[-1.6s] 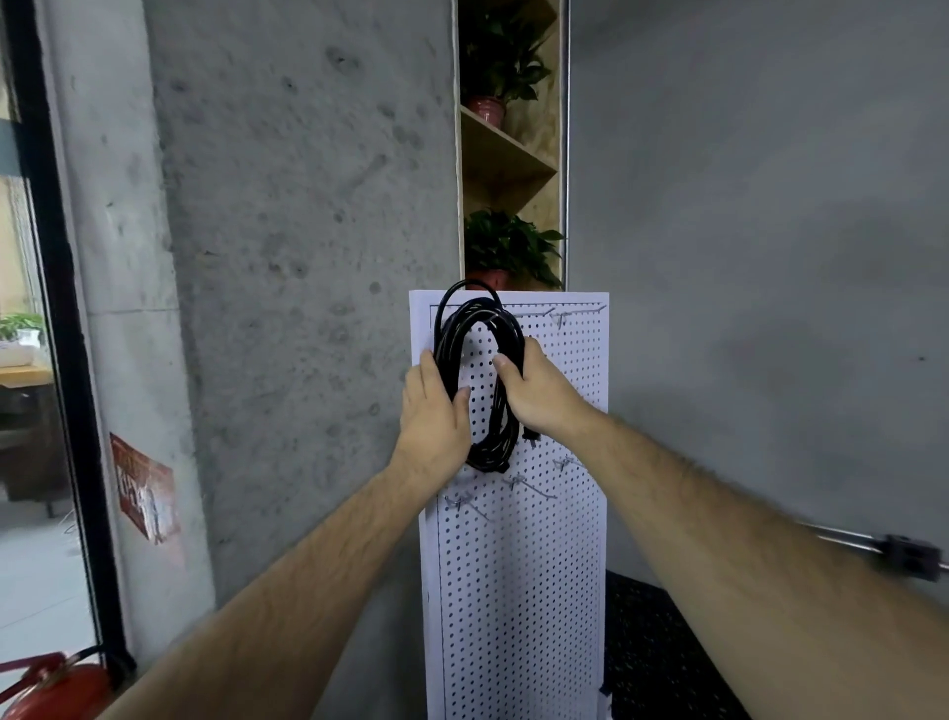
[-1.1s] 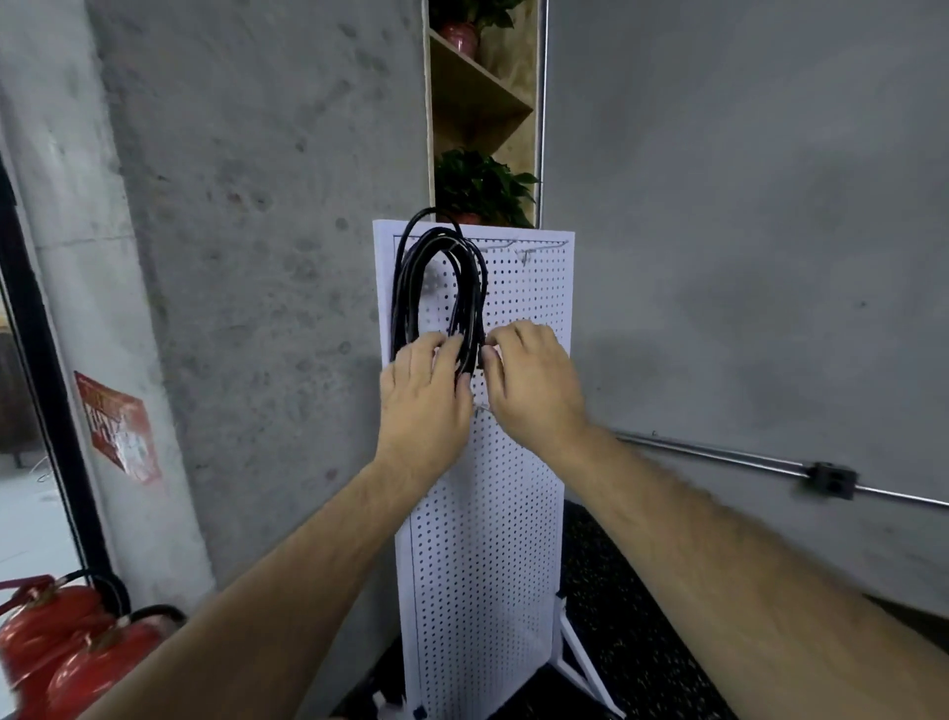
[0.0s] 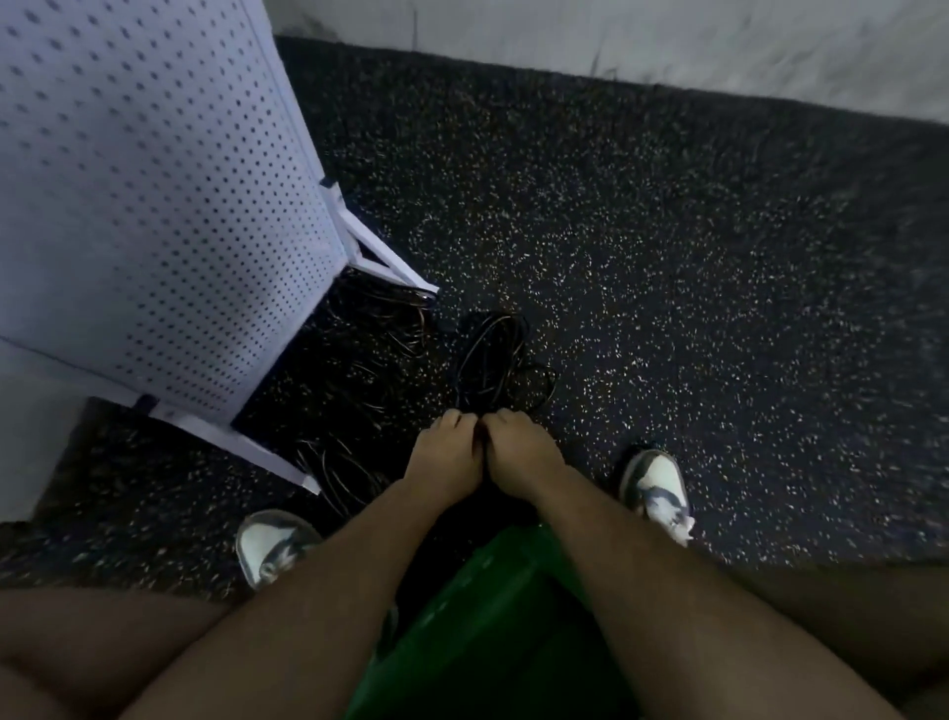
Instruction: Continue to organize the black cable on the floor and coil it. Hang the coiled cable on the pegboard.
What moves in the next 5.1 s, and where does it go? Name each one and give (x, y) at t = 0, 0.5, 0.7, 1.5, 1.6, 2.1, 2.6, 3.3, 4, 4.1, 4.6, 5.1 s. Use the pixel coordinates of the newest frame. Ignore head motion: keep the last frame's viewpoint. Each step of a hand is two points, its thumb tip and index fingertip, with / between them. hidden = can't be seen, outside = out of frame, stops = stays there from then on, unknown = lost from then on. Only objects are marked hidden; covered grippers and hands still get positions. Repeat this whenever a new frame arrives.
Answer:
coiled black power cable: (492, 361) (492, 361) (498, 358) (535, 271) (542, 230) outside outside outside hidden hidden hidden hidden
left hand: (480, 439)/(474, 429) (486, 351)/(462, 334) (493, 354)/(465, 343) (550, 253)/(548, 257) (569, 211)/(565, 205) outside outside unknown
right hand: (488, 442)/(486, 430) (510, 348)/(534, 346) (500, 352)/(534, 355) (563, 247)/(566, 241) (574, 194)/(576, 184) outside outside unknown

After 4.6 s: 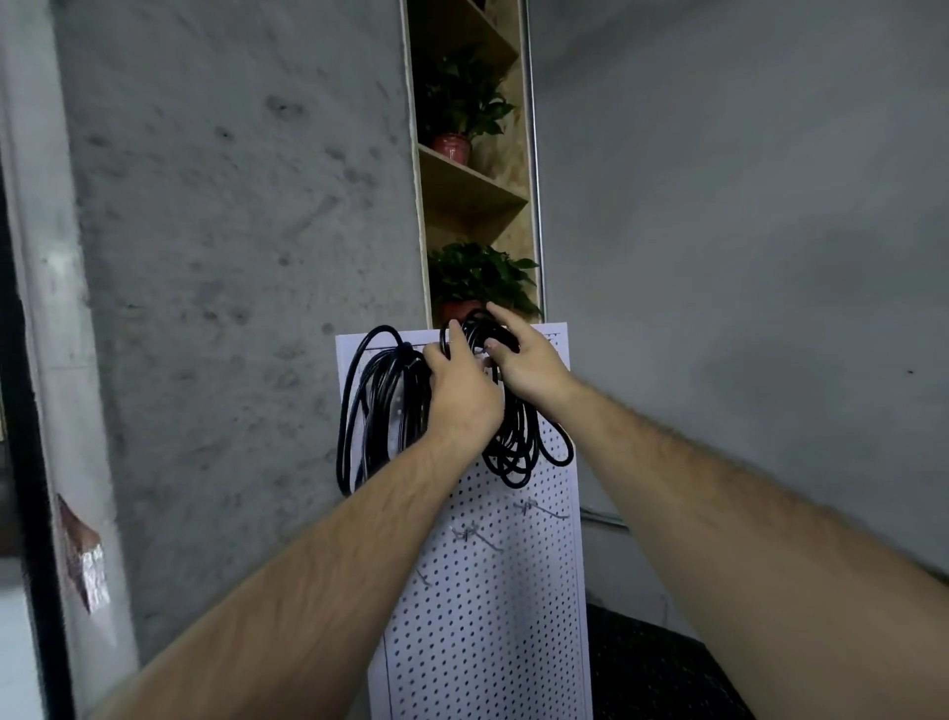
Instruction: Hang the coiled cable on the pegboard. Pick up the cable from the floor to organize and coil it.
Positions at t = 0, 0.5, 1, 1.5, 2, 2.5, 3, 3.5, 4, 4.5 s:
coiled black power cable: (507, 404) (486, 419) stops
coiled black power cable: outside outside outside outside outside outside outside outside outside (641, 527)
left hand: (480, 370)/(456, 320) (480, 418)/(451, 362) outside outside outside outside outside outside (700, 705)/(689, 700) (623, 478)/(618, 472)
right hand: (493, 341)/(490, 304) (506, 406)/(500, 365) outside outside outside outside outside outside (713, 679)/(721, 671) (662, 453)/(661, 446)

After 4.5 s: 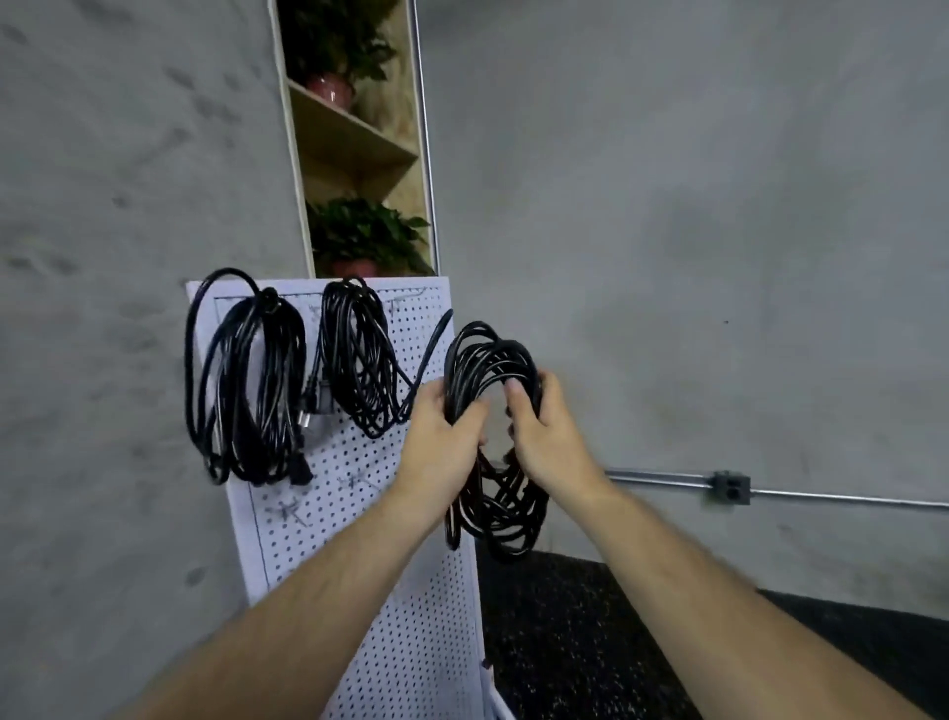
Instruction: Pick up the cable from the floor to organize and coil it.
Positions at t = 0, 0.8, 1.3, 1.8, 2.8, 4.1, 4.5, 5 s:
coiled black power cable: (494, 441) (477, 232) (455, 304) (440, 346) (427, 341) (437, 358) (430, 370) (414, 339)
left hand: (478, 400)/(474, 396) (456, 212)/(443, 202) (423, 277)/(417, 272) (417, 315)/(375, 252) (438, 413)/(422, 371) (401, 303)/(394, 234) (400, 310)/(393, 271) (419, 351)/(416, 298)
right hand: (511, 376)/(512, 372) (475, 171)/(476, 163) (442, 250)/(435, 230) (426, 297)/(418, 285) (472, 392)/(486, 393) (441, 282)/(429, 261) (434, 303)/(419, 289) (447, 354)/(437, 330)

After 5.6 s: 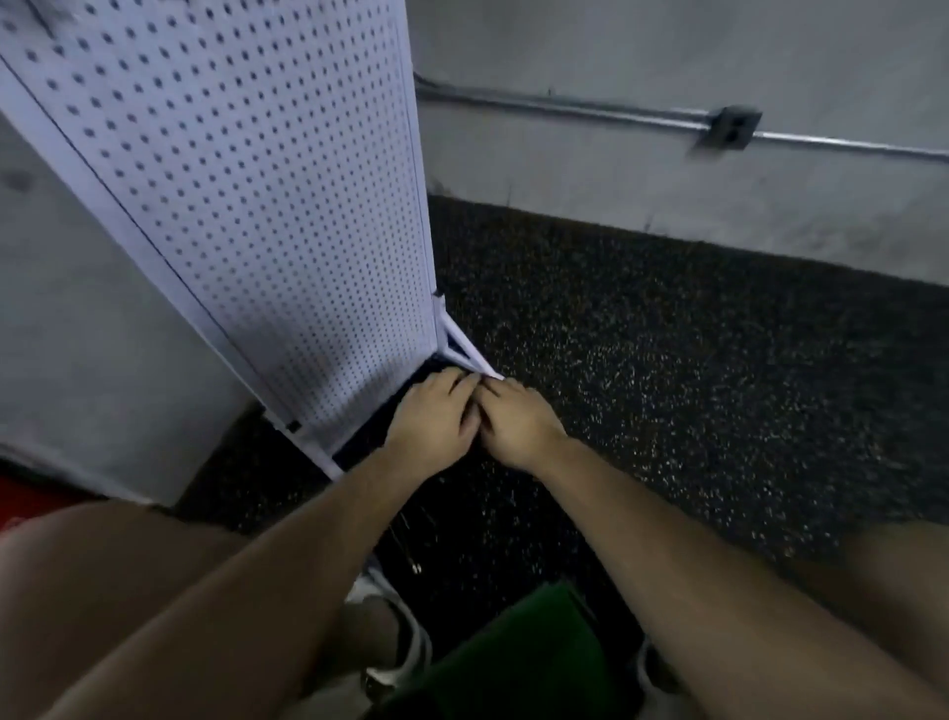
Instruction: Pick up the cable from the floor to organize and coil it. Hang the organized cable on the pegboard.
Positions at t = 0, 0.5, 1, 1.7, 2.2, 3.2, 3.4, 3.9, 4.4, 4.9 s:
coiled black power cable: hidden (465, 401) (465, 401) (494, 420) (518, 449) (530, 325) (496, 293) (274, 235) (138, 133) (154, 132)
left hand: (475, 407)/(471, 381) (507, 516)/(497, 500) (474, 425)/(463, 403) (494, 429)/(486, 401) (520, 445)/(496, 456) (528, 305)/(536, 314) (499, 257)/(508, 261) (217, 174)/(233, 187) outside (34, 44)/(24, 36)
right hand: (476, 419)/(474, 396) (549, 527)/(555, 509) (484, 457)/(488, 435) (535, 431)/(541, 422) (519, 454)/(531, 463) (555, 313)/(551, 308) (518, 272)/(508, 256) (258, 141)/(252, 75) outside (146, 68)/outside

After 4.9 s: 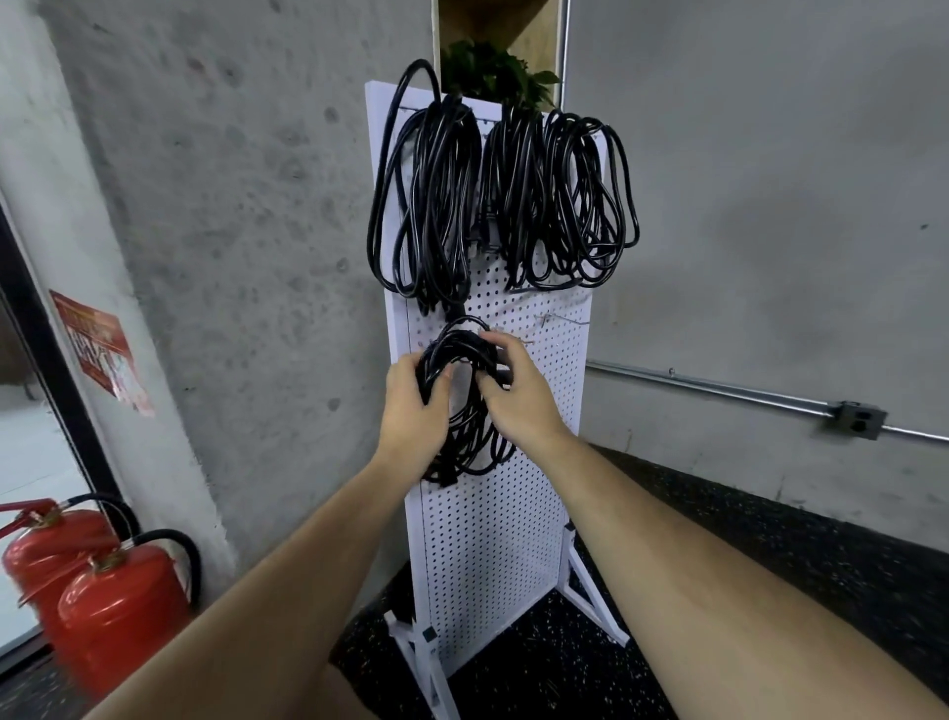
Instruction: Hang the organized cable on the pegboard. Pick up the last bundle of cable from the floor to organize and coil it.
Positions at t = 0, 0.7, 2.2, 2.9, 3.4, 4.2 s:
coiled black power cable: outside outside outside outside outside (593, 567)
left hand: (443, 366)/(438, 362) (488, 547)/(477, 536) outside outside outside (596, 520)/(587, 545)
right hand: (482, 376)/(478, 335) (515, 540)/(513, 514) outside outside outside (606, 540)/(602, 496)

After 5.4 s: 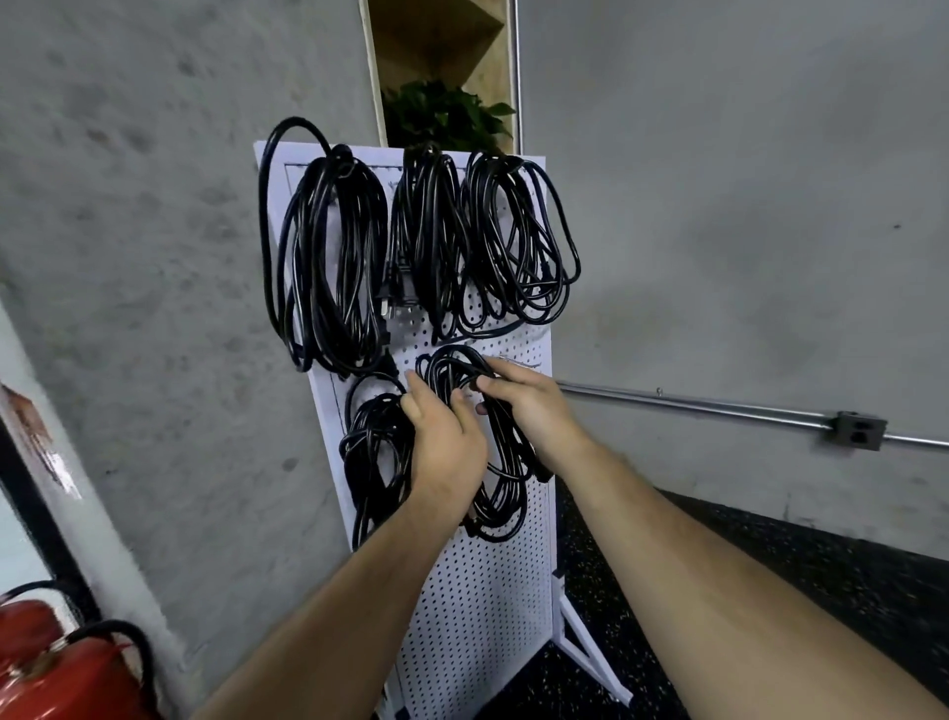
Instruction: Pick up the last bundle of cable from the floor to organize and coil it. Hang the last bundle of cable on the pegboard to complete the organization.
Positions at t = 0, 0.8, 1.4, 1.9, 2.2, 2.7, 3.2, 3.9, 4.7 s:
coiled black power cable: (486, 438) (434, 441) stops
coiled black power cable: outside outside outside outside outside outside (602, 647) (555, 400) (518, 401)
left hand: (454, 393)/(406, 371) (496, 575)/(486, 522) outside outside outside outside (588, 626)/(597, 635) (540, 382)/(504, 346) (514, 457)/(492, 442)
right hand: (478, 387)/(473, 364) (530, 559)/(520, 530) outside outside outside outside (614, 635)/(648, 590) (580, 388)/(566, 371) (549, 432)/(561, 400)

